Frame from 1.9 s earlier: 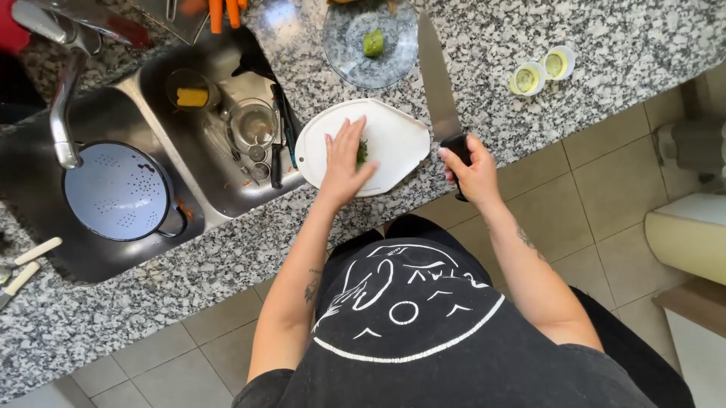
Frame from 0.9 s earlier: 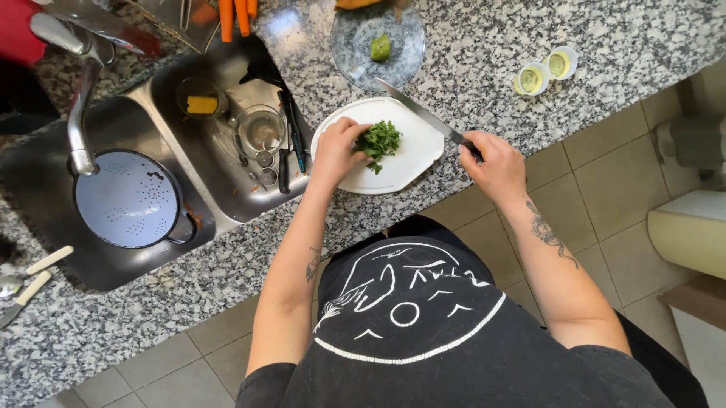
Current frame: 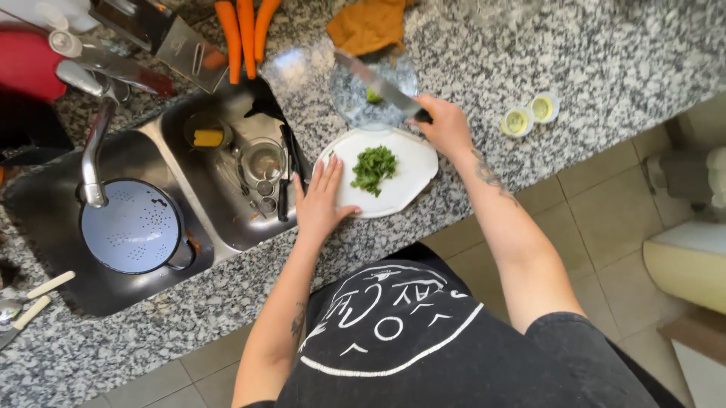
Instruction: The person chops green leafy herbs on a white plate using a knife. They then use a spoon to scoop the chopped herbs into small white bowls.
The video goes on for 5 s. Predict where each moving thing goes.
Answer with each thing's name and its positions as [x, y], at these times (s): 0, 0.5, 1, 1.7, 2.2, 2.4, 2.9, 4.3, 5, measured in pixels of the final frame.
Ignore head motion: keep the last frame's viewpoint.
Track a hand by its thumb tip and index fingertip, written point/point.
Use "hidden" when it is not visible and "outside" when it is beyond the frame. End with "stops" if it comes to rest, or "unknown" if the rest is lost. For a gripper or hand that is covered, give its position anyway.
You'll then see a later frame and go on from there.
large knife with black handle: [389, 92] [401, 71] [414, 123] [387, 154] [413, 160] [468, 165] [484, 145] [489, 201] [489, 201]
white plastic cutting board: [375, 171] [375, 171] [375, 171] [375, 171] [375, 171] [375, 171] [375, 171] [486, 127] [387, 170]
orange cloth: [368, 25] [368, 25] [368, 25] [368, 25] [368, 25] [368, 25] [378, 7] [355, 173] [365, 215]
pile of chopped green herbs: [373, 168] [373, 168] [373, 168] [373, 168] [373, 168] [373, 168] [373, 168] [487, 125] [383, 162]
clear glass plate: [373, 91] [388, 77] [389, 66] stops
left hand: [359, 212]/[342, 161] [363, 205]/[335, 158] [342, 185]/[314, 159] [339, 167]/[332, 171] [331, 86]/[327, 72] [373, 40]/[372, 16] [376, 22]/outside [371, 177]/[368, 160] [311, 202]/[310, 191]
right hand: [410, 121]/[411, 103] [427, 98]/[432, 81] [428, 134]/[429, 129] [394, 152]/[391, 152] [426, 164]/[433, 166] [466, 164]/[466, 147] [462, 158]/[480, 143] [547, 156]/[553, 153] [443, 174]/[448, 174]

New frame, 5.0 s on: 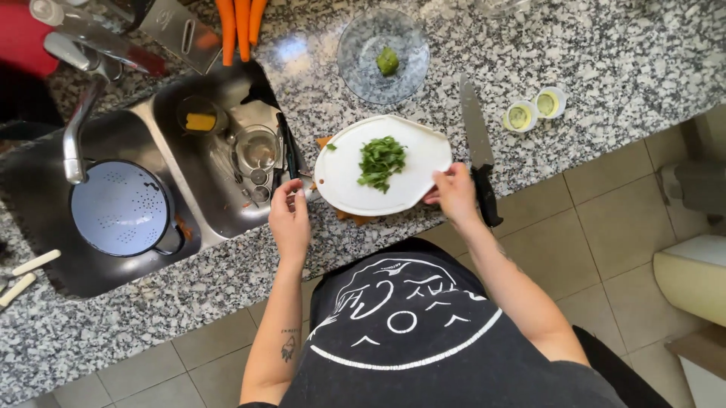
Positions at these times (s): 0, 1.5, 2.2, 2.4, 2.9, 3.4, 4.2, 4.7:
large knife with black handle: [479, 150] [406, 173] [402, 161] [402, 162] [394, 158] [393, 134] [403, 159] [396, 150]
left hand: [298, 193]/[298, 181] [339, 180]/[340, 174] [337, 165]/[330, 168] [336, 163]/[329, 166] [336, 161]/[329, 163] [332, 129]/[324, 127] [339, 163]/[332, 168] [336, 150]/[331, 156]
right hand: [439, 171]/[444, 171] [419, 172]/[409, 170] [413, 160]/[403, 158] [410, 160]/[404, 160] [405, 155]/[400, 155] [401, 133]/[399, 134] [408, 154]/[403, 153] [404, 148]/[400, 146]

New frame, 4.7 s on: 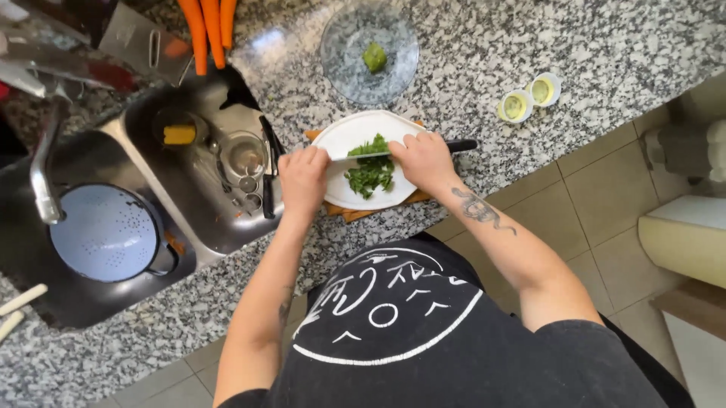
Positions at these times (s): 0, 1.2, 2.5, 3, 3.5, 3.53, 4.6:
large knife with black handle: [391, 153] [396, 166] [399, 171] [400, 166] [400, 161] [399, 161] [399, 173]
left hand: [329, 159]/[324, 165] [333, 173]/[325, 178] [334, 180]/[332, 185] [329, 169]/[325, 174] [330, 159]/[321, 170] [331, 159]/[322, 169] [341, 184]/[333, 191]
right hand: [400, 150]/[395, 147] [404, 162]/[398, 165] [406, 168]/[404, 171] [401, 162]/[399, 166] [400, 157]/[400, 160] [401, 156]/[401, 159] [406, 164]/[406, 168]

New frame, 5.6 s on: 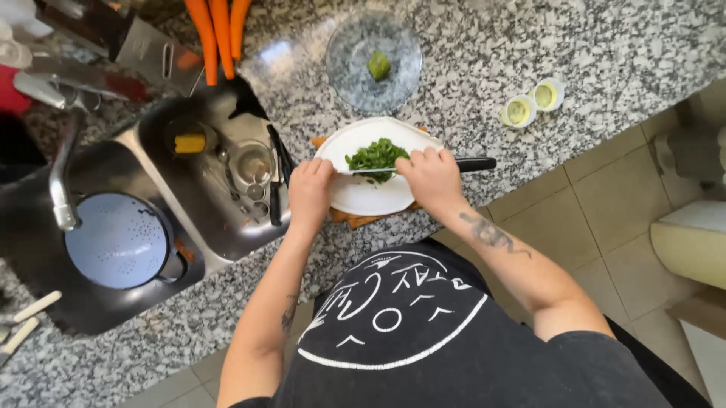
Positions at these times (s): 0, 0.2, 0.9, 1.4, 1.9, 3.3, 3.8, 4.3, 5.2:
left hand: [337, 171]/[329, 178] [337, 168]/[328, 175] [341, 159]/[334, 159] [343, 171]/[335, 179] [340, 165]/[330, 171] [346, 178]/[338, 184] [339, 176]/[336, 182] [335, 168]/[333, 173] [337, 162]/[330, 171]

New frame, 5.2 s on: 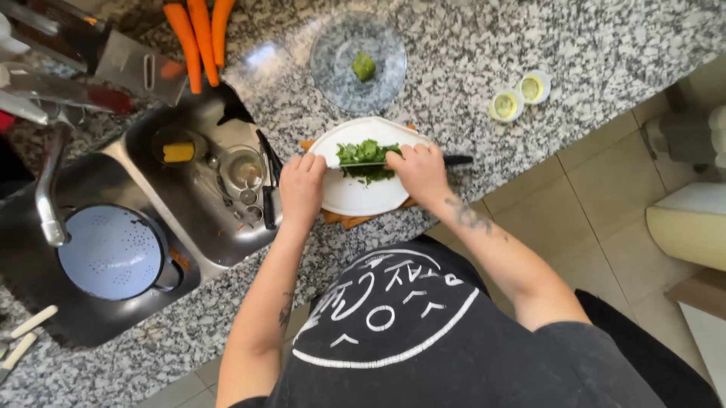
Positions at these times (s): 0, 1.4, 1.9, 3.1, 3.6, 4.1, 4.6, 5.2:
large knife with black handle: [390, 163] [396, 167] [398, 164] [386, 159] [394, 166] [391, 160] [390, 153] [404, 141]
pile of chopped green herbs: [368, 161] [368, 161] [368, 161] [368, 161] [368, 161] [368, 161] [368, 161] [381, 167]
left hand: [326, 164]/[319, 173] [334, 170]/[325, 176] [332, 162]/[323, 168] [325, 174]/[317, 173] [335, 171]/[324, 177] [329, 163]/[321, 172] [328, 156]/[320, 163] [391, 183]/[382, 171]
right hand: [392, 158]/[394, 161] [400, 164]/[400, 166] [399, 160]/[400, 162] [394, 155]/[388, 154] [400, 164]/[397, 164] [394, 158]/[395, 157] [392, 150]/[395, 151] [405, 144]/[414, 139]

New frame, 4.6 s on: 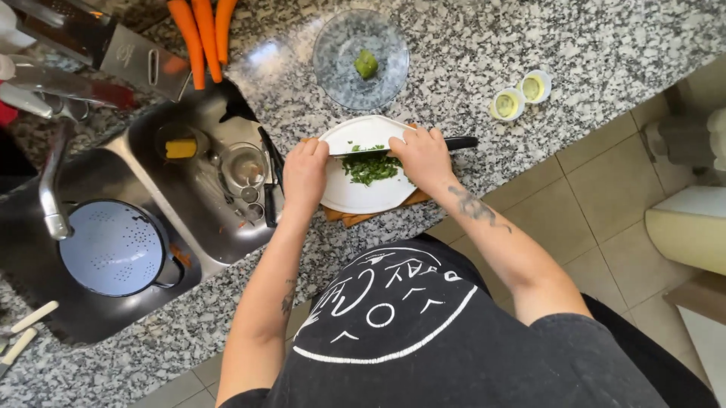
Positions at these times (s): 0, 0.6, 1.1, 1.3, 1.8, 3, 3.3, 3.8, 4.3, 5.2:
large knife with black handle: [392, 150] [406, 138] [418, 127] [414, 126] [417, 142] [393, 161] [392, 160] [393, 155] [393, 151] [402, 165]
left hand: [331, 152]/[322, 159] [393, 178]/[384, 167] [407, 170]/[406, 159] [395, 165]/[393, 162] [356, 172]/[360, 161] [337, 170]/[328, 176] [336, 168]/[326, 169] [339, 161]/[329, 165] [335, 156]/[325, 160] [342, 179]/[332, 181]
right hand: [394, 146]/[397, 148] [407, 141]/[416, 136] [414, 133]/[429, 128] [412, 134]/[429, 129] [415, 147]/[429, 145] [387, 158]/[391, 156] [389, 159]/[393, 156] [387, 156]/[394, 153] [388, 151]/[393, 153] [398, 161]/[403, 163]

